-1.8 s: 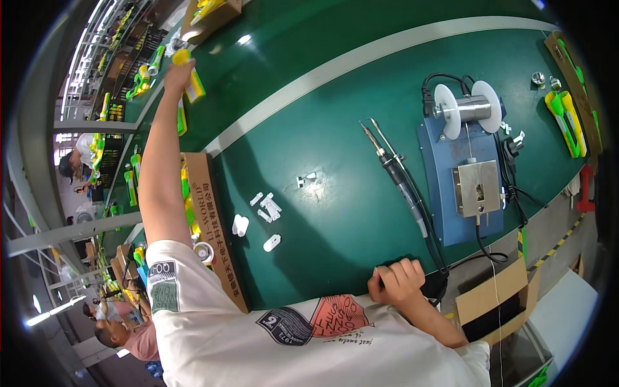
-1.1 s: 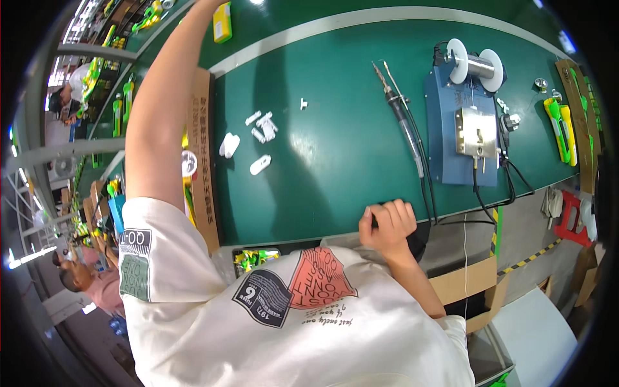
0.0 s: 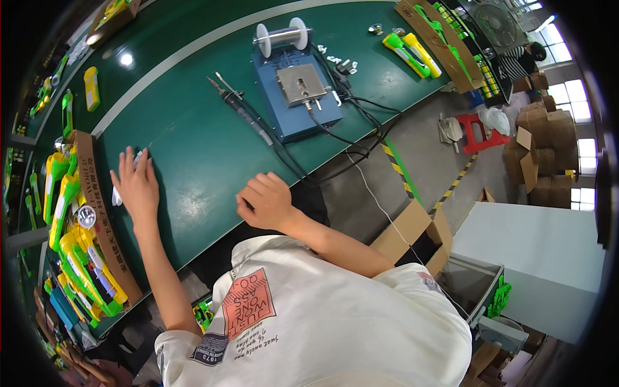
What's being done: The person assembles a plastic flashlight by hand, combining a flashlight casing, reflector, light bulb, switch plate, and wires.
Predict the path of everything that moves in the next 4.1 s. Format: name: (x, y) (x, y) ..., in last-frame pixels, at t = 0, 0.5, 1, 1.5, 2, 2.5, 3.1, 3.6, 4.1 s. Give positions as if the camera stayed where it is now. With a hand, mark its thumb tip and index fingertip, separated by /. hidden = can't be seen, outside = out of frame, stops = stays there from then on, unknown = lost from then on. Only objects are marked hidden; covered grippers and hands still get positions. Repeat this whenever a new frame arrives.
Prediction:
green and yellow flashlight with reflector: (423, 54) (423, 54) (423, 54) (422, 57) (444, 35) (277, 184) (234, 197) (240, 189) (235, 193)
left hand: (146, 162)/(142, 151) (136, 168)/(129, 162) (135, 171)/(128, 166) (132, 172)/(126, 169) (135, 166)/(129, 161) (182, 181)/(200, 185) (207, 222)/(242, 225) (213, 221)/(250, 216) (248, 231)/(227, 222)
right hand: (244, 198)/(248, 200) (243, 199)/(247, 201) (360, 127)/(361, 131) (412, 53)/(416, 46) (435, 20)/(438, 19) (269, 163)/(259, 157) (214, 187)/(216, 179) (215, 187)/(219, 174) (220, 180)/(212, 183)

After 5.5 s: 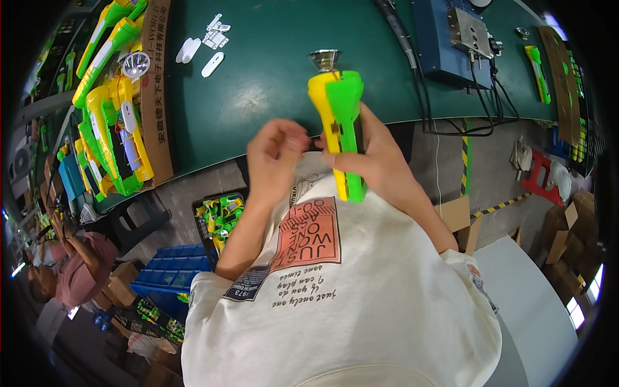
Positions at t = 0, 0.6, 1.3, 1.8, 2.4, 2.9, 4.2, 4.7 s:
green and yellow flashlight with reflector: (341, 134) (328, 162) (324, 167) (331, 165) (342, 163) (341, 158) (339, 162) (339, 162)
white oval cover plate: (192, 50) (192, 50) (192, 50) (192, 50) (191, 50) (231, 52) (245, 75) (242, 79)
left hand: (302, 138)/(301, 130) (305, 136)/(318, 98) (296, 137)/(315, 101) (300, 123)/(316, 97) (188, 52)/(183, 50) (221, 58)/(217, 51) (246, 81)/(251, 62) (240, 86)/(247, 67)
right hand: (329, 156)/(329, 108) (320, 187)/(314, 136) (322, 187)/(313, 137) (321, 196)/(312, 155) (328, 193)/(324, 149) (327, 186)/(324, 150) stops

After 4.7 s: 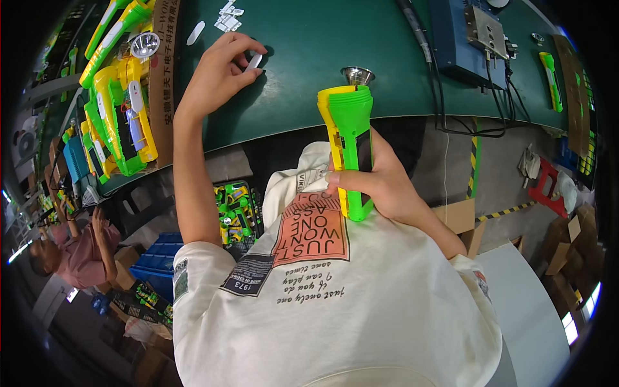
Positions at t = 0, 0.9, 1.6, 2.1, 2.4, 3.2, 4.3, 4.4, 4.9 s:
green and yellow flashlight with reflector: (349, 151) (350, 151) (349, 154) (352, 156) (367, 148) (353, 137) (361, 141) (352, 144) (354, 146)
white oval cover plate: (254, 63) (326, 145) (324, 151) (326, 151) (293, 154) (270, 145) (287, 144) (296, 141) (322, 136)
left hand: (252, 70)/(260, 52) (328, 160)/(323, 125) (326, 162)/(320, 131) (329, 159)/(322, 128) (310, 158)/(315, 109) (290, 141)/(294, 99) (308, 142)/(309, 100) (312, 148)/(308, 108) (326, 145)/(321, 111)
right hand: (333, 177)/(334, 135) (340, 180)/(335, 126) (341, 192)/(336, 123) (350, 195)/(337, 126) (410, 197)/(343, 120) (426, 177)/(334, 111) (378, 193)/(338, 121) (354, 185)/(336, 118) (351, 187)/(343, 119)

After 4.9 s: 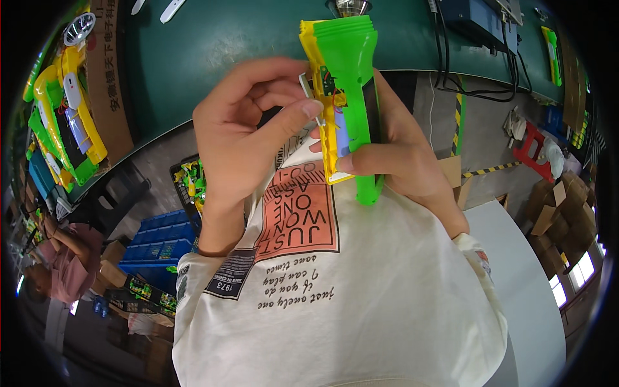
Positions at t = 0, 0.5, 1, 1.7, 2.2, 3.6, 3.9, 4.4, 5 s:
green and yellow flashlight with reflector: (348, 108) (346, 108) (345, 108) (347, 112) (332, 126) (310, 107) (318, 108) (323, 113) (294, 132)
white oval cover plate: (310, 99) (310, 96) (318, 90) (321, 104) (321, 136) (312, 98) (316, 101) (329, 116) (290, 134)
left hand: (310, 109)/(301, 64) (309, 102)/(301, 64) (315, 99)/(303, 72) (325, 112)/(321, 91) (324, 137)/(335, 93) (271, 27)/(298, 32) (243, 18)/(313, 21) (291, 28)/(332, 36) (255, 154)/(310, 90)
right hand: (347, 162)/(329, 74) (343, 160)/(331, 69) (345, 158)/(333, 69) (347, 169)/(327, 82) (336, 186)/(301, 128) (328, 152)/(303, 126) (320, 159)/(307, 143) (316, 164)/(303, 128) (317, 169)/(300, 117)

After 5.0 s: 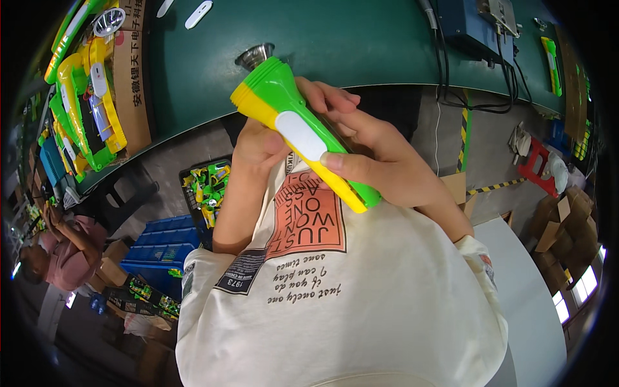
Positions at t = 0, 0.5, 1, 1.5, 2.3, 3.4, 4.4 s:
green and yellow flashlight with reflector: (305, 134) (314, 97) (292, 153) (316, 188) (329, 196) (367, 245) (368, 236)
white oval cover plate: (301, 135) (314, 115) hidden hidden hidden hidden hidden
left hand: (270, 147)/(320, 97) (315, 121)/(311, 72) (241, 192)/(255, 156) (279, 231)/(279, 246) (291, 220)/(311, 264) (364, 261)/(374, 274) (362, 255)/(374, 276)
right hand: (324, 169)/(311, 122) (344, 135)/(342, 86) (366, 135)/(374, 86) (364, 136)/(385, 108) (370, 148)/(387, 146) (372, 190)/(410, 172) (374, 186)/(413, 171)

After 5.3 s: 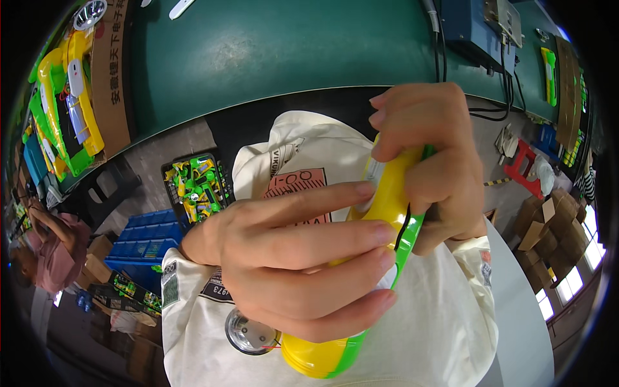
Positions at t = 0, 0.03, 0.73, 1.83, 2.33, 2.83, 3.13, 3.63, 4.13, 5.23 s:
green and yellow flashlight with reflector: (366, 259) (366, 259) (365, 267) (280, 210) (281, 81) (283, 85) (284, 85) (291, 79) (335, 47) (345, 63)
left hand: (364, 285)/(376, 292) (364, 286)/(375, 291) (366, 279)/(379, 294) (242, 291)/(224, 182) (295, 90)/(266, 38) (309, 119)/(263, 32) (314, 124)/(265, 32) (310, 97)/(287, 47) (318, 134)/(315, 39) (307, 113)/(307, 51)
right hand: (360, 217)/(413, 189) (359, 220)/(413, 187) (345, 225)/(373, 165) (338, 242)/(357, 175) (352, 126)/(352, 79) (356, 125)/(345, 83) (355, 128)/(347, 82) (343, 157)/(329, 91) (325, 109)/(330, 41) (361, 88)/(350, 42)

